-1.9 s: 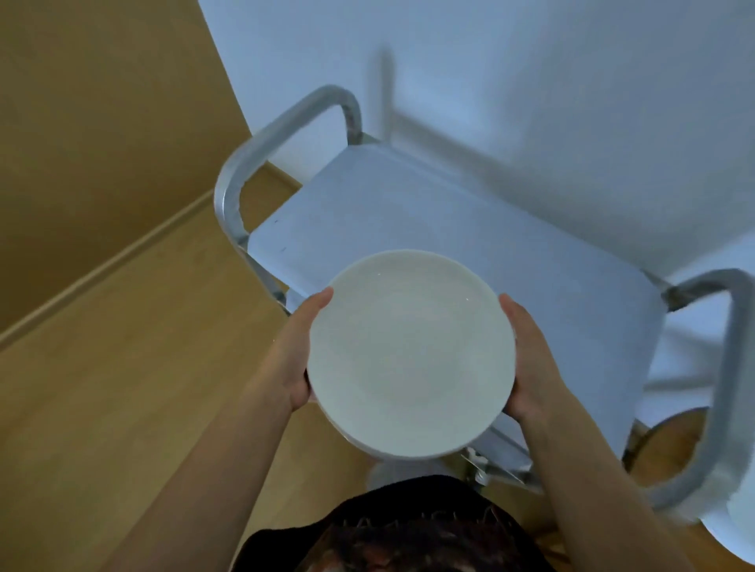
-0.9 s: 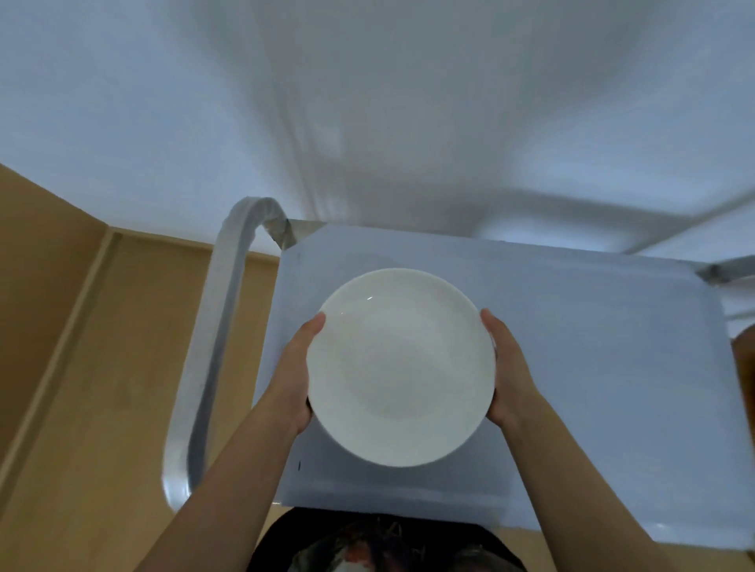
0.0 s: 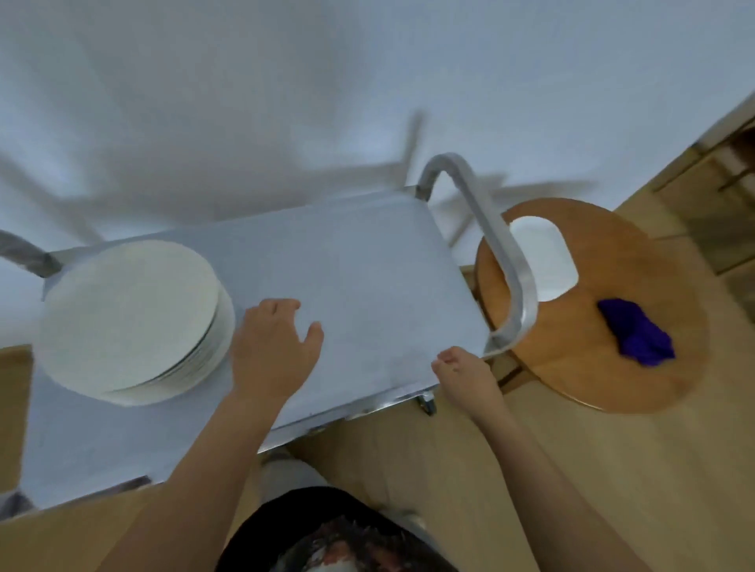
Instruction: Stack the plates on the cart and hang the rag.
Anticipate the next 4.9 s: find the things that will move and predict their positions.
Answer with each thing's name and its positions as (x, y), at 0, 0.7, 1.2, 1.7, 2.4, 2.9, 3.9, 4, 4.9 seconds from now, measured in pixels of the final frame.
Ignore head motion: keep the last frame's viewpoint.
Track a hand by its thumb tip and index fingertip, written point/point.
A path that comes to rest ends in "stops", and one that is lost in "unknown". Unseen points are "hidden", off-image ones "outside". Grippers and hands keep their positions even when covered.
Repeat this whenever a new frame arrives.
stack of oblong white plates: (544, 257) (544, 257) (544, 257) (523, 265) (540, 281) (556, 285) (557, 419) (532, 417) (327, 292)
left hand: (312, 322)/(292, 303) (612, 311)/(590, 310) (585, 281)/(566, 279) (533, 283)/(520, 303) (512, 280)/(504, 292) (529, 288)/(519, 295) (508, 467)/(535, 478) (475, 472)/(503, 483) (248, 298)/(263, 318)
right hand: (434, 358)/(433, 359) (608, 325)/(605, 324) (589, 262)/(583, 258) (519, 227)/(515, 228) (561, 244)/(551, 252) (571, 242)/(560, 256) (595, 343)/(590, 372) (567, 340)/(568, 369) (350, 231)/(361, 253)

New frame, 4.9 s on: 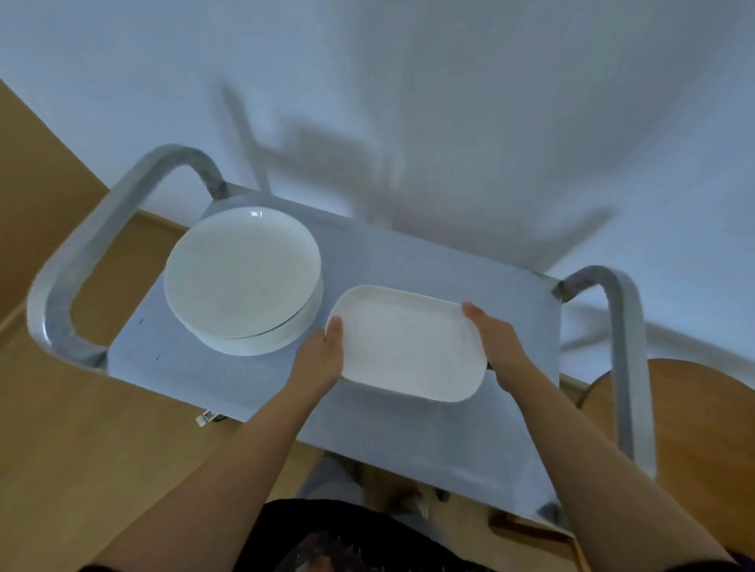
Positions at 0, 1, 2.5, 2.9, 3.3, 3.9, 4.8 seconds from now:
stack of oblong white plates: (407, 342) (412, 333) hidden hidden (397, 324) stops
left hand: (335, 311)/(338, 331) (366, 314)/(343, 320) outside outside outside outside outside
right hand: (464, 301)/(462, 327) (491, 309)/(476, 335) outside outside outside outside outside

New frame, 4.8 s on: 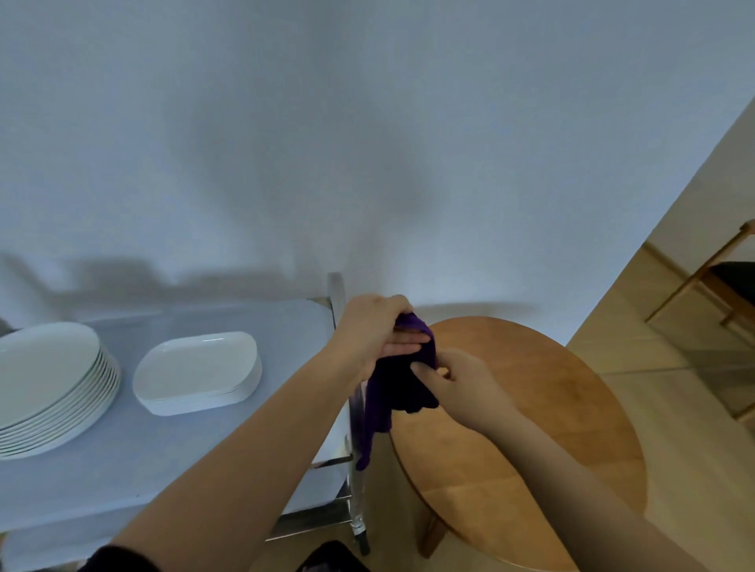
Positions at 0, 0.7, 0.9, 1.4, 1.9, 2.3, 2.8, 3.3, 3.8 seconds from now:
purple rag: (401, 380) (412, 349) (425, 358) (429, 319) (416, 251) (367, 312) (308, 267) (350, 317) (359, 341)
left hand: (411, 308)/(413, 314) (392, 282)/(385, 281) (362, 298)/(357, 311) (386, 265)/(408, 287) (380, 227)/(394, 227) (351, 271)/(380, 297) (291, 242)/(296, 220) (348, 278)/(371, 270) (373, 300)/(382, 299)
right hand: (411, 359)/(414, 372) (454, 332)/(444, 339) (465, 330)/(464, 342) (489, 279)/(479, 284) (503, 200)/(454, 210) (397, 273)/(377, 275) (356, 285)/(345, 292) (368, 335)/(362, 344) (387, 360)/(378, 361)

